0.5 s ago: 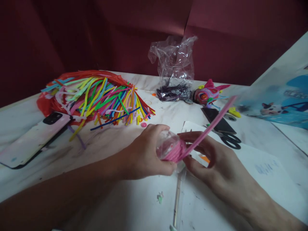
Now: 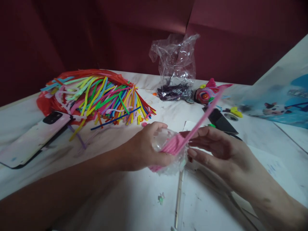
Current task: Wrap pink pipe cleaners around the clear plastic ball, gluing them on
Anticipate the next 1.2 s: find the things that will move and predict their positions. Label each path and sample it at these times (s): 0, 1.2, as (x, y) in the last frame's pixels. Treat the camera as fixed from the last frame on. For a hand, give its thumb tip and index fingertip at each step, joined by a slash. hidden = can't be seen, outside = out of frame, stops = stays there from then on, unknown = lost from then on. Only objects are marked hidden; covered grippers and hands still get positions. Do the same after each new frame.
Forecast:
clear plastic ball wrapped with pink pipe cleaners: (169, 151) (163, 130)
left hand: (174, 161)/(168, 130) (168, 127)/(161, 112)
right hand: (191, 149)/(186, 140) (198, 179)/(188, 191)

